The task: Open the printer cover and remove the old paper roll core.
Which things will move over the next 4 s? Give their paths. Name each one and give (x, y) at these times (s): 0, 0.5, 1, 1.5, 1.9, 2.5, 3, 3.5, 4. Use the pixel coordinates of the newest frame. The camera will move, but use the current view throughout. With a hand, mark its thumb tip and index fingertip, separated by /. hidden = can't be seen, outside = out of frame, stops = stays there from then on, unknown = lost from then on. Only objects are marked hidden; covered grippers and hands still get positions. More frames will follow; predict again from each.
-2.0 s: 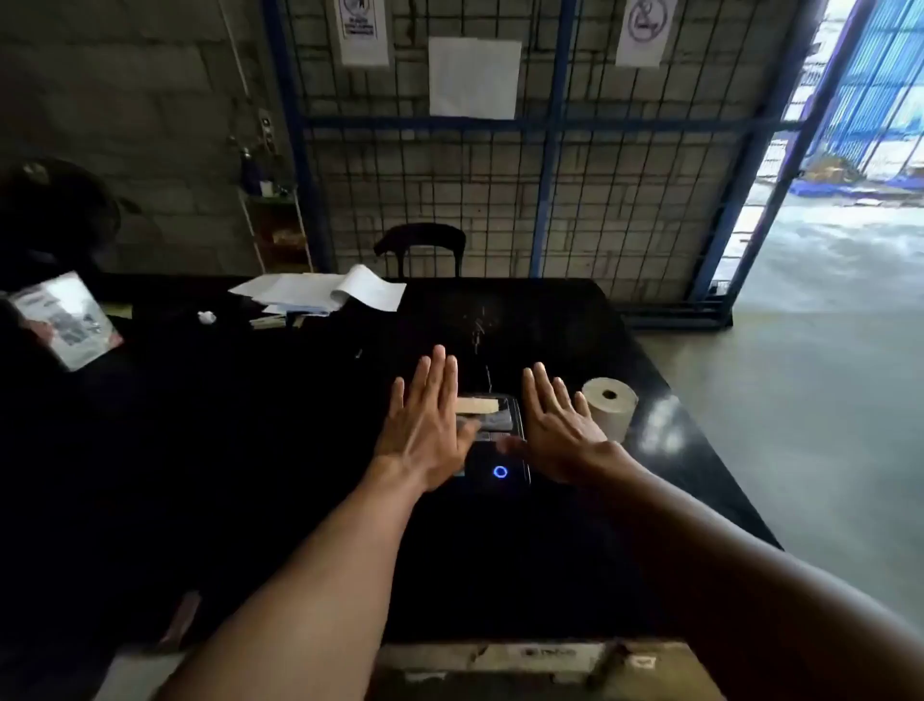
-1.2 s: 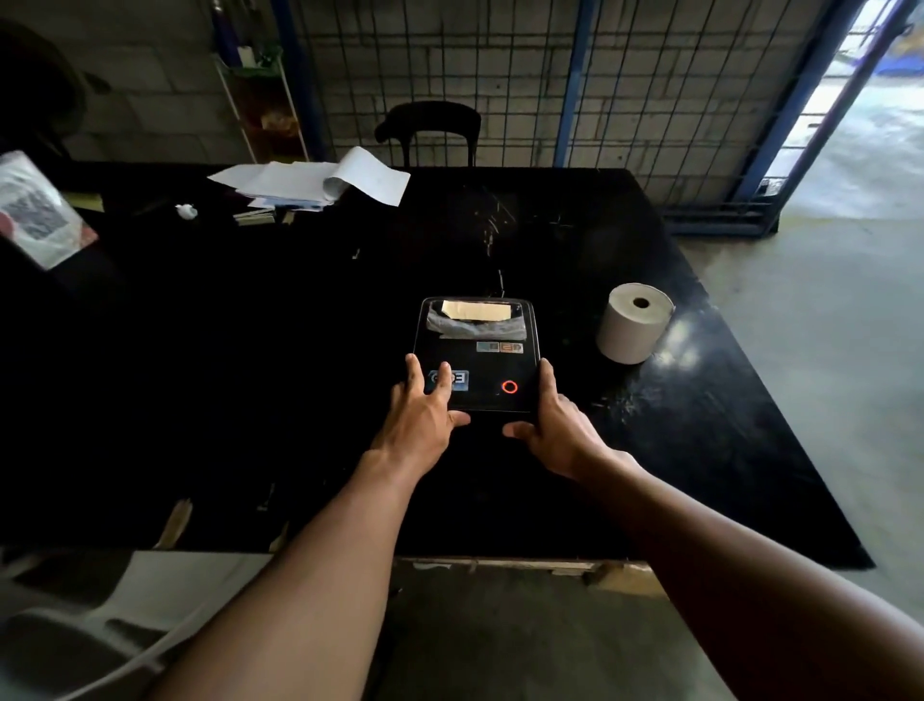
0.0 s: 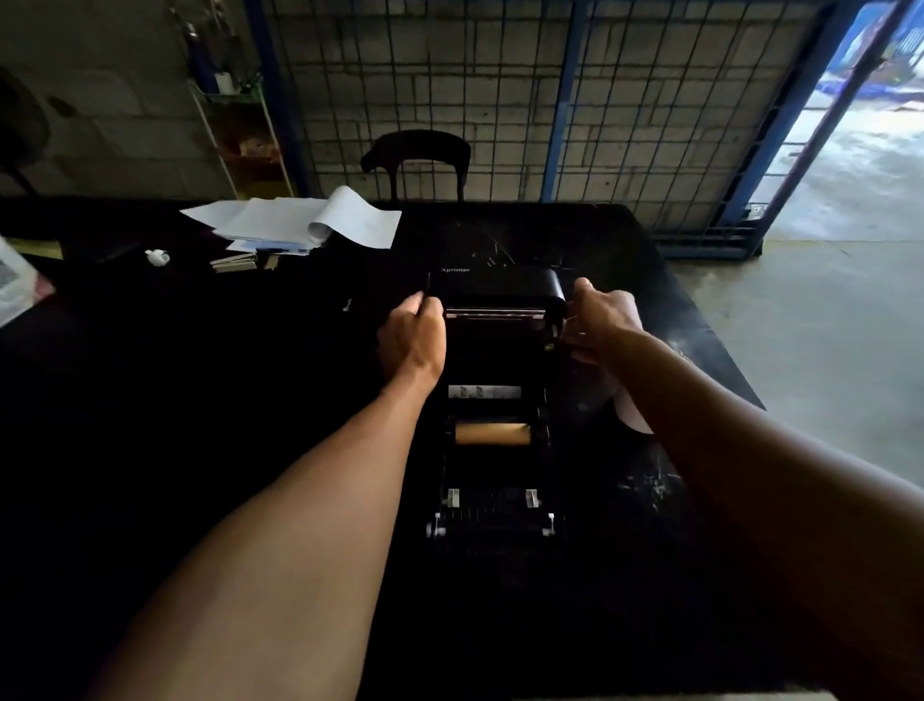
brown cardboard core: (492, 434) (492, 433) (512, 394) (650, 463) (686, 515) (668, 471) (653, 486) (659, 471) (681, 498)
black plastic spindle: hidden hidden hidden hidden (735, 515) (749, 460) hidden hidden hidden
black plastic end plate: (534, 432) (530, 428) (554, 400) (776, 510) (804, 549) outside stops
black plastic end plate: (450, 432) (453, 423) (455, 377) (608, 448) (657, 497) (646, 457) (629, 468) (636, 458) (638, 491)
left hand: (430, 302)/(424, 292) (461, 428)/(451, 406) (504, 373)/(479, 380) (637, 444)/(607, 442) (676, 497)/(649, 497) (661, 455)/(644, 461) (645, 468)/(627, 473) (651, 456)/(634, 462) (621, 467)/(627, 473)
right hand: (580, 279)/(565, 311) (529, 442)/(522, 419) (544, 367)/(530, 383) (717, 501)/(734, 513) (735, 563)/(754, 546) (790, 453)/(774, 455) (689, 507)/(698, 519) (707, 456)/(687, 482) (679, 468)/(683, 483)

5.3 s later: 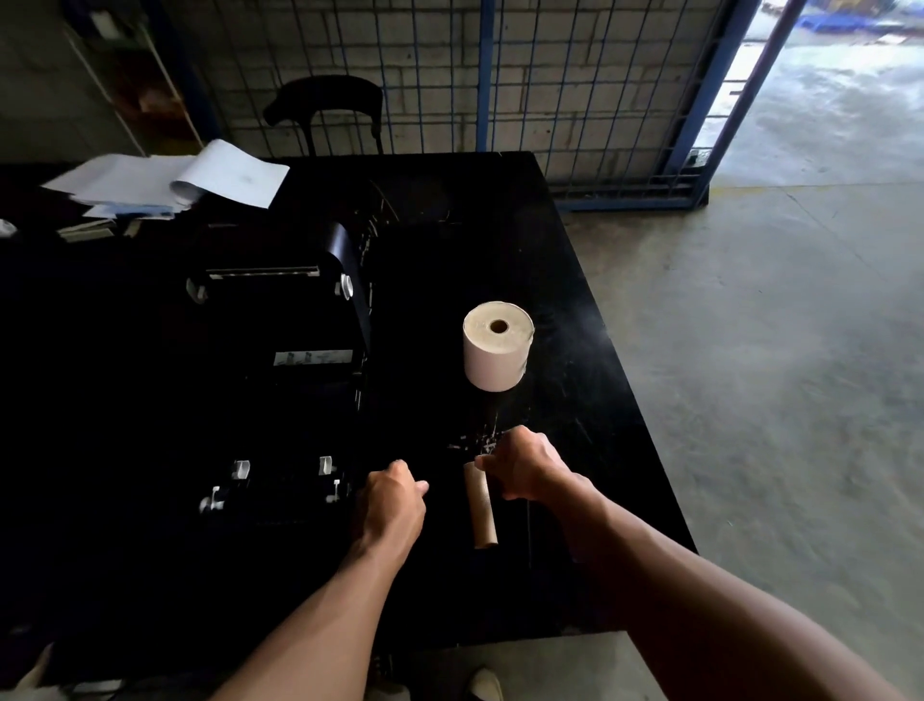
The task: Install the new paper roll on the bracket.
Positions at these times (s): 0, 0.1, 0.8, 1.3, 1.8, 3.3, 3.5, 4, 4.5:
white paper roll: (497, 345) (497, 345) (502, 333) (496, 337) (480, 354) (457, 365) (459, 369) (445, 368) (464, 418)
green tape strip: hidden hidden hidden (514, 312) (484, 316) hidden (521, 383) hidden hidden
left hand: (420, 477)/(408, 486) (419, 443)/(417, 459) (539, 337)/(496, 343) (490, 345)/(491, 339) (453, 287)/(480, 332) (439, 327)/(445, 347) (439, 331)/(448, 350) (420, 321)/(441, 345) (450, 384)/(464, 408)
right hand: (479, 458)/(505, 469) (493, 438)/(515, 454) (541, 379)/(532, 354) (522, 351)/(521, 313) (492, 368)/(487, 319) (517, 379)/(516, 387) (531, 400)/(527, 407) (478, 353)/(473, 383) (479, 433)/(477, 431)

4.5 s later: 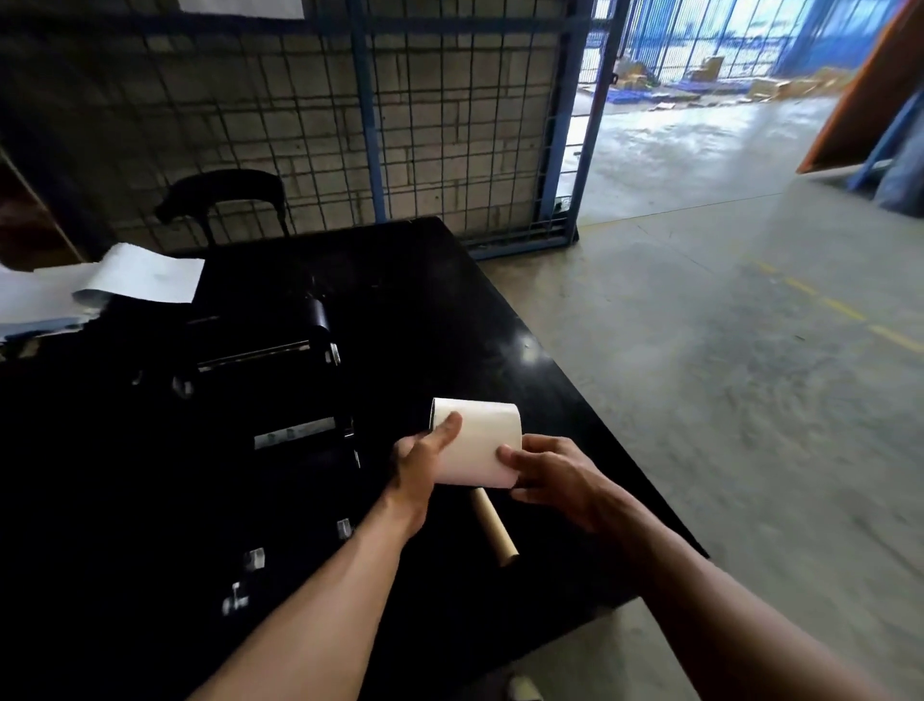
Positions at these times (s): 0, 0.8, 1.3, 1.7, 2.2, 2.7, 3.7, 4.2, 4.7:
white paper roll: (475, 442) (460, 439) (446, 426) (439, 407) (438, 395) (444, 404) (453, 428) (455, 410) (453, 403)
black plastic spindle: hidden hidden (525, 481) (529, 372) (500, 345) (476, 385) (481, 411) hidden hidden
black plastic end plate: hidden hidden hidden hidden hidden hidden (550, 488) (490, 377) (485, 385)
left hand: (457, 416)/(470, 435) (431, 417)/(448, 417) (405, 411)/(429, 411) (397, 398)/(422, 393) (393, 384)/(416, 381) (397, 391)/(432, 386) (409, 418)/(435, 412) (414, 396)/(439, 390) (411, 388)/(438, 384)
right hand: (494, 450)/(486, 452) (526, 483)/(529, 482) (516, 492)/(533, 476) (544, 351)/(547, 350) (505, 334)/(515, 313) (478, 388)/(472, 375) (550, 506)/(558, 485) (499, 397)/(480, 371) (490, 397)/(482, 378)

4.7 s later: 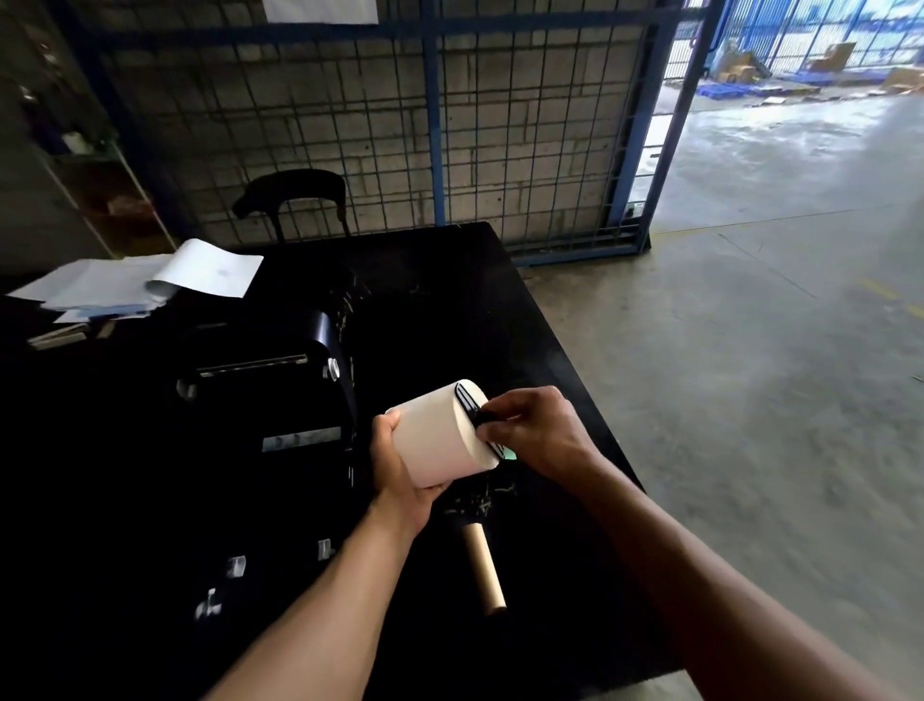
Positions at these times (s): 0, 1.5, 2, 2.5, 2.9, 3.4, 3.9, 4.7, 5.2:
white paper roll: (443, 434) (543, 469) (525, 452) (520, 426) (524, 423) (519, 412) (479, 399) (372, 405) (255, 463)
black plastic spindle: hidden (494, 468) (471, 451) hidden hidden hidden hidden hidden hidden
black plastic end plate: (479, 419) (597, 443) (575, 423) (579, 410) (583, 398) (559, 392) (532, 385) (426, 395) (312, 439)
black plastic end plate: hidden hidden (456, 448) (460, 425) (481, 419) (478, 403) (424, 390) (307, 392) hidden
left hand: (401, 413)/(430, 412) (426, 572)/(403, 547) (452, 426)/(448, 425) (453, 433)/(459, 414) (471, 427)/(473, 407) (467, 406)/(466, 397) (452, 373)/(434, 389) (330, 377)/(340, 384) (200, 434)/(220, 449)
right hand: (482, 433)/(478, 410) (563, 429)/(566, 452) (542, 411)/(547, 436) (537, 387)/(544, 410) (548, 384)/(545, 404) (549, 374)/(536, 391) (517, 387)/(515, 393) (429, 402)/(430, 383) (282, 462)/(319, 422)

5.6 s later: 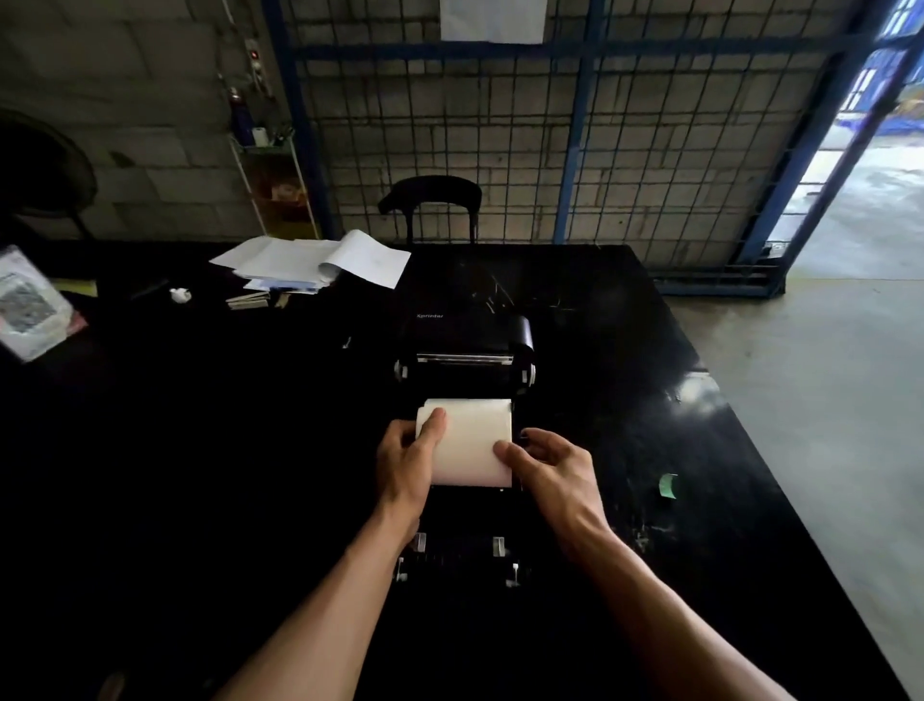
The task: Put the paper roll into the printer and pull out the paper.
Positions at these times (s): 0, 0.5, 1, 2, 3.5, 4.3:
white paper roll: (466, 442) (463, 448) (467, 455) (462, 464) (460, 468) (458, 476)
black plastic end plate: (515, 434) (508, 438) (514, 446) (505, 457) (506, 466) (503, 471)
left hand: (441, 407)/(437, 426) (438, 430)/(437, 429) (444, 436)/(446, 442) (441, 460)/(443, 463) (440, 465)/(433, 461) (446, 471)/(420, 452)
right hand: (495, 444)/(512, 434) (490, 447)/(515, 438) (493, 450)/(515, 450) (489, 472)/(518, 452) (487, 482)/(517, 471) (483, 493)/(512, 461)

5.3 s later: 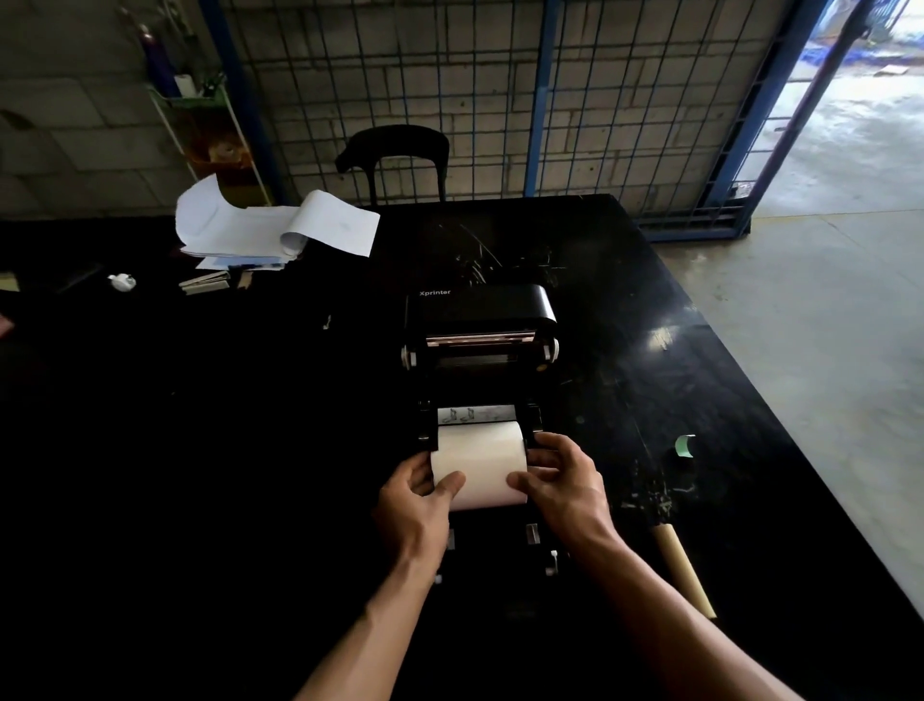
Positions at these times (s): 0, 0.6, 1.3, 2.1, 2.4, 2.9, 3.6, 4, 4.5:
left hand: (462, 475)/(430, 450) (461, 465)/(453, 476) (460, 485)/(438, 465) (416, 467)/(416, 439) (420, 469)/(431, 466) (420, 494)/(435, 458) (432, 456)/(435, 429) (432, 454)/(435, 439) (441, 476)/(444, 481)
right hand: (507, 478)/(533, 434) (509, 470)/(521, 454) (510, 470)/(523, 460) (507, 482)/(528, 427) (507, 483)/(524, 434) (505, 488)/(523, 436) (509, 471)/(524, 437) (509, 475)/(528, 450) (515, 479)/(532, 490)

